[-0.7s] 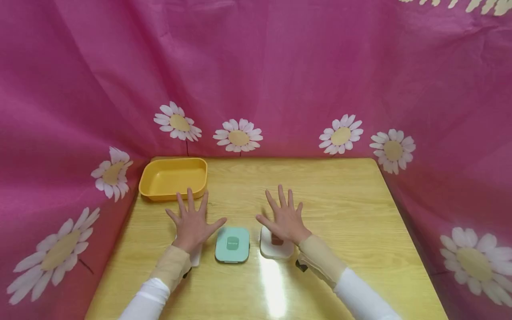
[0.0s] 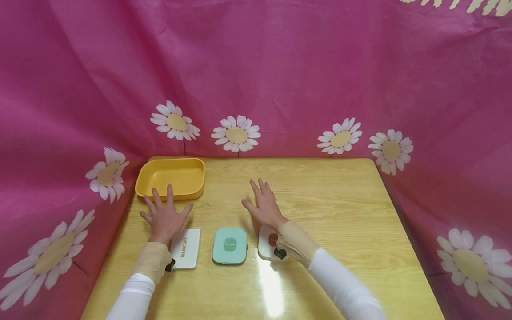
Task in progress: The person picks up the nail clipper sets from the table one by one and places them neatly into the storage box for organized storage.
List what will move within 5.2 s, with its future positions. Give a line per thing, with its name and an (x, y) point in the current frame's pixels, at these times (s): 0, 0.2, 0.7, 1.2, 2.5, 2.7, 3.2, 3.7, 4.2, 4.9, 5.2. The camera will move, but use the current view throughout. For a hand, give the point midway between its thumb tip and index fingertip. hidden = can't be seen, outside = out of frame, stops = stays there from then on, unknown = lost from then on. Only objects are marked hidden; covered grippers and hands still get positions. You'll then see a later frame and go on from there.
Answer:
left hand: (188, 191) (181, 188) (177, 185) (172, 186) (147, 185) (147, 186) (146, 185) (148, 185) (148, 185) (152, 186) (156, 186)
right hand: (251, 188) (249, 185) (242, 179) (233, 178) (210, 173) (210, 175) (205, 176) (208, 177) (210, 175) (213, 176) (217, 177)

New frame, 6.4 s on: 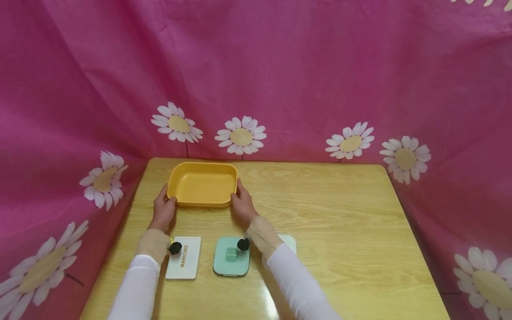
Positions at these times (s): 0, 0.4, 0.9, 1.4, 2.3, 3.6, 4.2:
yellow plastic storage box: (202, 184) (207, 184) (212, 184) (221, 185) (234, 185) (246, 187) (253, 188)
left hand: (177, 189) (181, 188) (186, 189) (194, 189) (209, 187) (221, 190) unknown
right hand: (239, 183) (244, 184) (248, 184) (256, 184) (270, 184) (281, 188) (288, 189)

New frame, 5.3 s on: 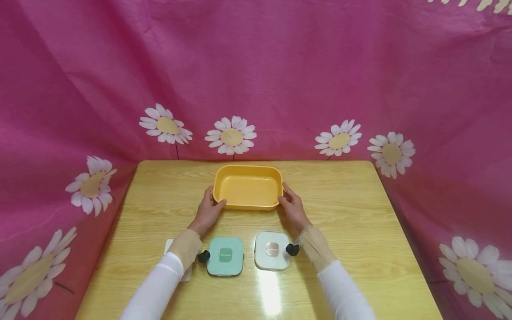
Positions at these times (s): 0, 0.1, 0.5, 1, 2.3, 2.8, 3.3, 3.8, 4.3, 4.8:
left hand: (225, 190) (225, 190) (226, 190) (219, 192) (187, 227) (189, 238) (191, 242) (190, 243) (188, 245) (186, 249)

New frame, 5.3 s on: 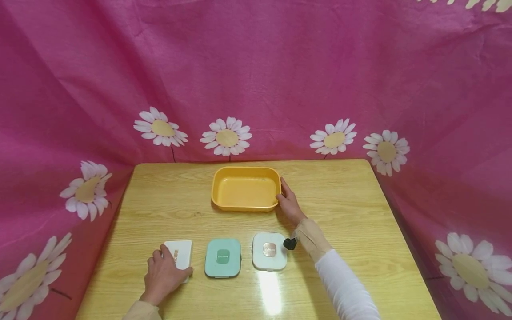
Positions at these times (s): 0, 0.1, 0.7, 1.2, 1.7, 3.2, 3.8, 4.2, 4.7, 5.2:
white rectangular manicure case: (175, 261) (175, 260) (173, 242) (184, 226) (201, 208) (247, 185) (256, 188) (260, 187) stops
left hand: (183, 252) (182, 251) (179, 235) (190, 220) (207, 202) (251, 182) (261, 184) (263, 183) (266, 186) (267, 188)

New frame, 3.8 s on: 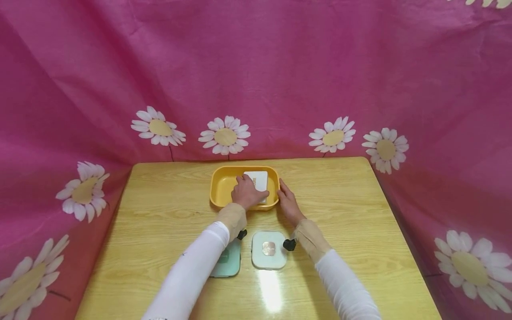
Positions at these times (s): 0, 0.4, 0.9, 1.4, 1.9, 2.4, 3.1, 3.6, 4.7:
left hand: (260, 184) (262, 182) (265, 185) (266, 187) (263, 183) (246, 177) (235, 203) (230, 232) (231, 251)

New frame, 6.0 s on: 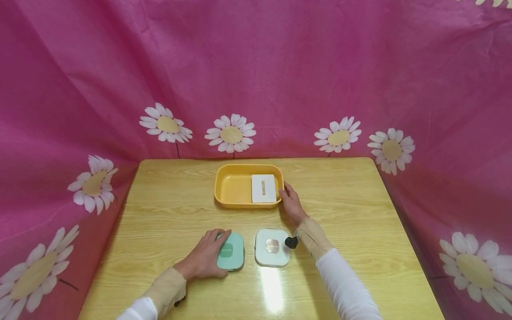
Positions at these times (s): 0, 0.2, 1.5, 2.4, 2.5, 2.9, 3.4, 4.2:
mint green square manicure case: (227, 251) (227, 248) (224, 223) (228, 203) (229, 199) (233, 194) (235, 185) (236, 182)
left hand: (234, 246) (234, 244) (231, 220) (236, 202) (236, 198) (239, 193) (240, 185) (240, 182)

